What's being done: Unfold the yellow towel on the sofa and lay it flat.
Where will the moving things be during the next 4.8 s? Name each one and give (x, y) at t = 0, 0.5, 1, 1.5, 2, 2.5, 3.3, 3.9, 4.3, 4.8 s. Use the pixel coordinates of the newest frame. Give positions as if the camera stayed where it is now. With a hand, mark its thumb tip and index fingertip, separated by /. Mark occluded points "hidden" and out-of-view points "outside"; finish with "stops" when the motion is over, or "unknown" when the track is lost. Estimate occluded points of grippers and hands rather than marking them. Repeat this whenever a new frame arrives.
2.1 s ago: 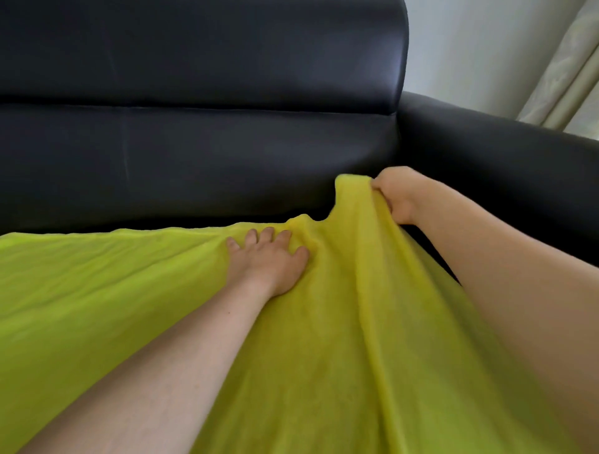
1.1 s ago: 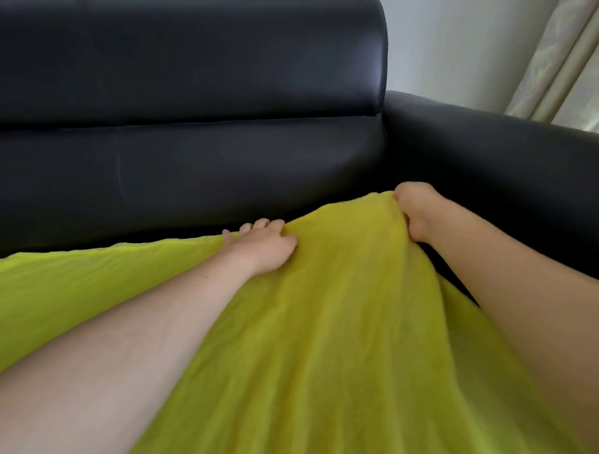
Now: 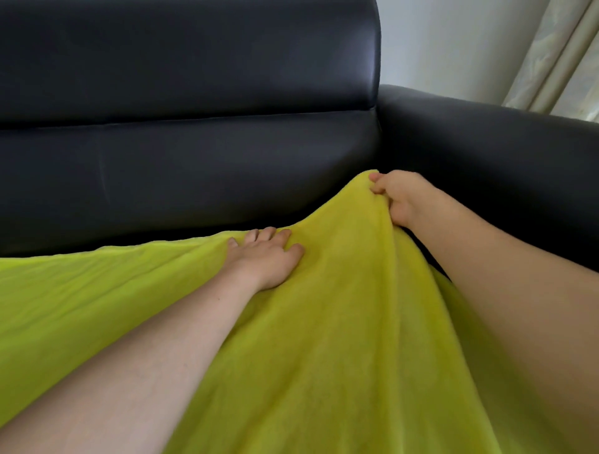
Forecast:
yellow towel: (267, 351) (269, 352) (274, 350) (278, 346) (272, 364) (301, 390) (322, 387) (341, 418) (337, 423) (317, 438)
left hand: (299, 243)/(289, 226) (300, 243)/(289, 227) (300, 241)/(288, 226) (302, 243)/(289, 226) (294, 231)/(287, 221) (384, 252)/(372, 235) (414, 251)/(404, 234) (424, 255)/(399, 233) (423, 256)/(400, 234) (462, 300)/(432, 266)
right hand: (370, 192)/(366, 180) (376, 213)/(372, 209) (355, 233)/(369, 216) (338, 245)/(351, 225) (412, 231)/(398, 214) (466, 342)/(464, 342) (520, 336)/(510, 332) (534, 427)/(548, 437) (537, 428)/(542, 430) outside

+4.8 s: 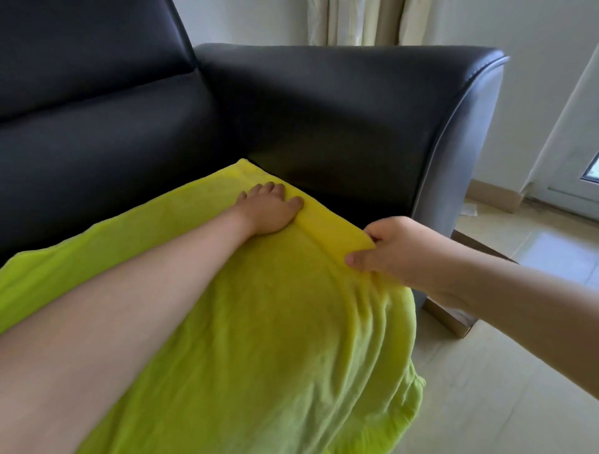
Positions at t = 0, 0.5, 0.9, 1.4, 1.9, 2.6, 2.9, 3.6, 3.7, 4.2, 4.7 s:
yellow towel: (220, 318) (226, 329) (232, 325) (213, 316) (195, 288) (179, 295) (167, 306) (97, 350) (85, 352) (72, 363) (65, 375)
left hand: (297, 195)/(280, 183) (300, 196)/(280, 182) (302, 196)/(282, 182) (245, 189)/(236, 179) (205, 190)/(196, 185) (183, 196)/(174, 192) (142, 215)/(131, 216) (63, 253)/(49, 249) (37, 254)/(25, 254) (5, 276)/outside (5, 276)/outside
right hand: (339, 258)/(351, 260) (392, 260)/(388, 267) (390, 246)/(386, 246) (268, 192)/(265, 188) (233, 176)/(235, 175) (230, 177)/(233, 167) (229, 177)/(232, 166) (96, 243)/(108, 227) stops

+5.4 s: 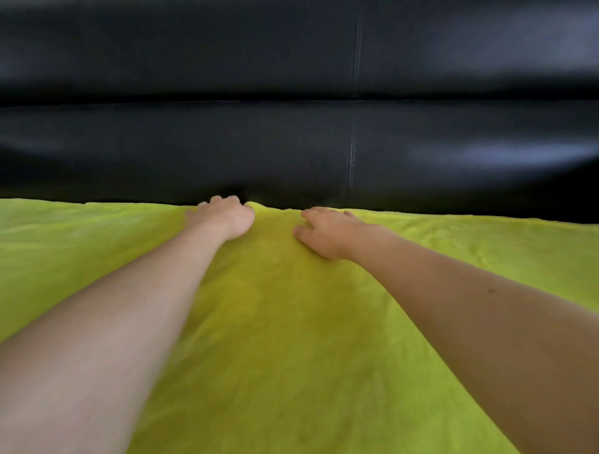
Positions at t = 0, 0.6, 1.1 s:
yellow towel: (304, 323) (275, 314) (272, 317)
left hand: (244, 207)/(234, 204) (214, 204)/(206, 204) (195, 213)/(175, 206)
right hand: (298, 225)/(304, 210) (272, 222)/(282, 210) (272, 222)/(282, 209)

